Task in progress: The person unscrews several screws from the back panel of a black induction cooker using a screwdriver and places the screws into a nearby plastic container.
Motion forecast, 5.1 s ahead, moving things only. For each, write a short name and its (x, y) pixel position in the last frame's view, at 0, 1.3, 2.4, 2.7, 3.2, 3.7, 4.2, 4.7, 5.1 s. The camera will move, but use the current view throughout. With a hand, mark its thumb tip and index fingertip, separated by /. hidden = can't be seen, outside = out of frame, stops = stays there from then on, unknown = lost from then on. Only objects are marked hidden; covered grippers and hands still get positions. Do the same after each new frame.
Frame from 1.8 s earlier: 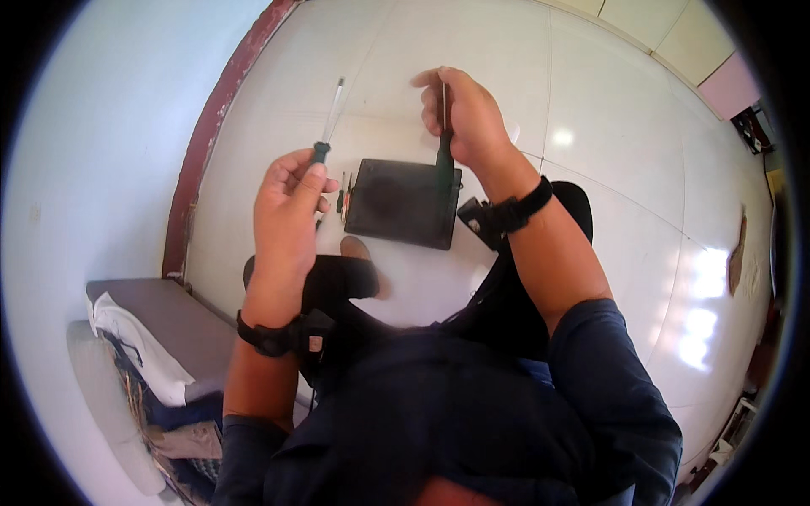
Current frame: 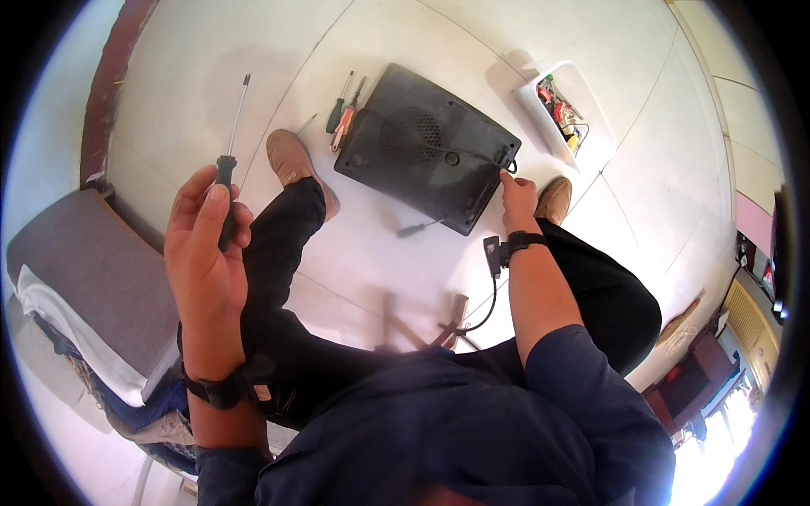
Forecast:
black induction cooker: (427, 148) (463, 145) (609, 112) (653, 103) (550, 174) (494, 174) (596, 157) (670, 109) (670, 78)
large green-handled screwdriver: (227, 164) (251, 170) (364, 159) (292, 161) (212, 114) (255, 89) hidden hidden hidden
left hand: (214, 191)/(215, 169) (260, 167)/(269, 169) (289, 83)/(353, 39) (160, 105)/(258, 10) (306, 158)/(307, 52) (260, 78)/(318, 32) unknown
right hand: (498, 172)/(510, 181) (503, 164)/(526, 165) (649, 319)/(675, 267) (623, 423)/(696, 308) (685, 354)/(683, 216) (608, 309)/(614, 226) (681, 321)/(696, 243) (720, 285)/(728, 214) (723, 269)/(722, 196)

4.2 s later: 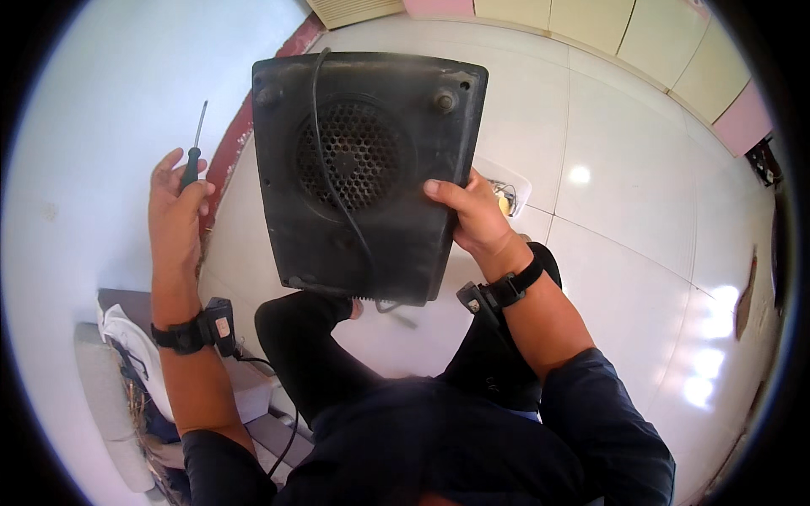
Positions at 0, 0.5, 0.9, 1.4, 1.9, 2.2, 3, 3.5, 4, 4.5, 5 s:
black induction cooker: (364, 175) (380, 139) (378, 130) (372, 134) (376, 136) (352, 147) (338, 159) (335, 157) stops
large green-handled screwdriver: (194, 156) (186, 133) (192, 155) (190, 178) (228, 175) (124, 214) (176, 207) (170, 207) stops
left hand: (201, 176)/(192, 155) (169, 159)/(154, 139) (186, 181)/(155, 154) (192, 200)/(165, 185) (210, 189)/(199, 161) (115, 218)/(96, 177) (206, 188)/(216, 185) (203, 190)/(210, 191) (204, 192)/(209, 189) (203, 190)/(207, 189) (188, 192)/(192, 178)
right hand: (429, 187)/(422, 160) (461, 155)/(446, 133) (475, 149)/(451, 130) (472, 153)/(447, 130) (470, 154)/(444, 132) (465, 152)/(433, 137) (454, 150)/(418, 143) (447, 149)/(414, 141) unknown

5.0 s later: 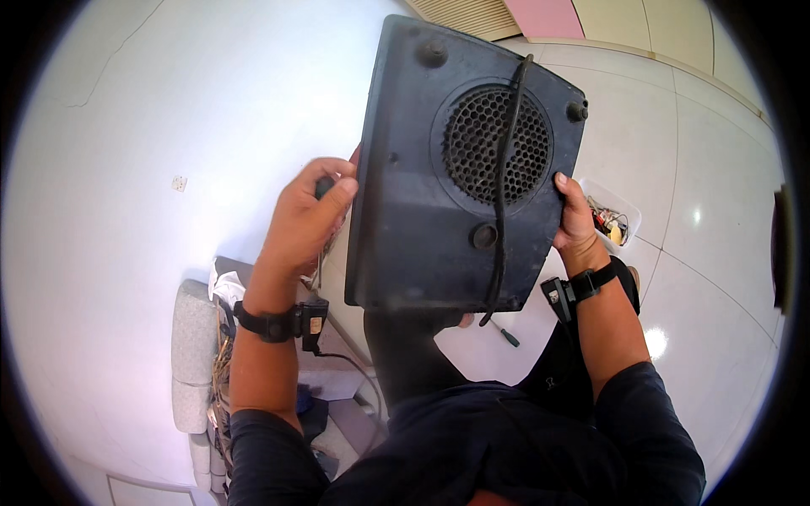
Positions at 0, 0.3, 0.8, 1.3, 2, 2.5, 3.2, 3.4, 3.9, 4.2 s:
large green-handled screwdriver: (323, 190) (275, 186) (308, 154) (295, 140) (264, 138) (299, 161) (363, 159) (379, 160) hidden hidden
left hand: (344, 183)/(347, 172) (258, 165)/(257, 119) (273, 163)/(265, 116) (227, 142)/(226, 112) (205, 150)/(216, 128) (252, 168)/(234, 134) (370, 168)/(359, 142) (389, 171)/(379, 149) (424, 181)/(437, 157) (402, 169)/(420, 137)

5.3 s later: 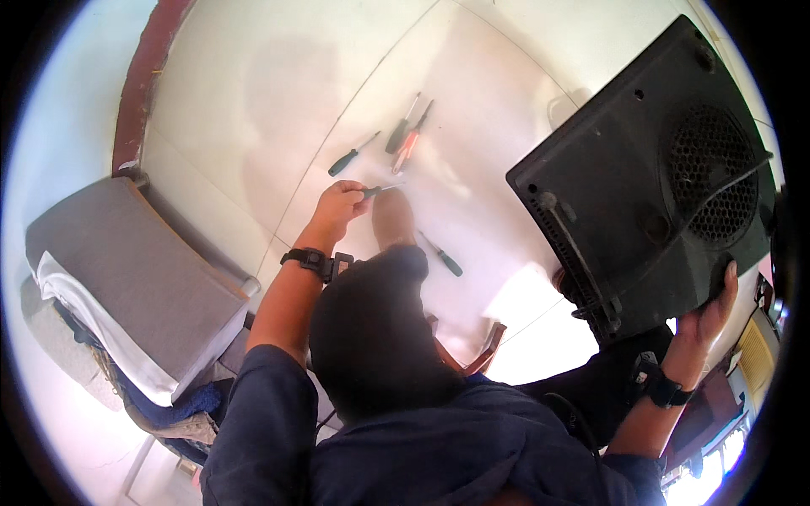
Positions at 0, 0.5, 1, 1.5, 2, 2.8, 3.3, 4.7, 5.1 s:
black induction cooker: (652, 190) (650, 194) (641, 177) (623, 209) (652, 225) (645, 209) (647, 212) (644, 221) (645, 225)
slim green-handled screwdriver: (349, 157) (352, 156) (329, 144) (287, 351) hidden hidden hidden hidden hidden
left hand: (360, 193)/(361, 188) (346, 180)/(348, 166) (329, 163)/(325, 148) (238, 342)/(222, 286) unknown
right hand: (731, 268)/(718, 245) (732, 262)/(717, 241) (721, 258)/(706, 232) (725, 271)/(702, 223) (735, 262)/(711, 199) (732, 249)/(709, 188) (733, 250)/(709, 188) (735, 246)/(711, 195) (735, 246)/(712, 199)

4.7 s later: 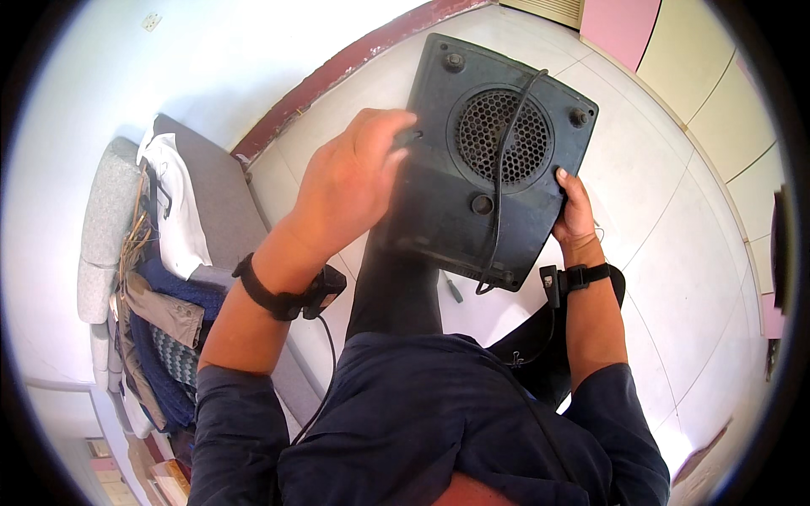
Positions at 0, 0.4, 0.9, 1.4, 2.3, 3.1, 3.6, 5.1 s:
left hand: (402, 150)/(406, 121) (398, 147)/(392, 117) (400, 144)/(384, 121) (405, 146)/(397, 131) (400, 146)/(406, 134) (410, 151)/(414, 141) (414, 149)/(409, 134) (394, 142)/(399, 118)

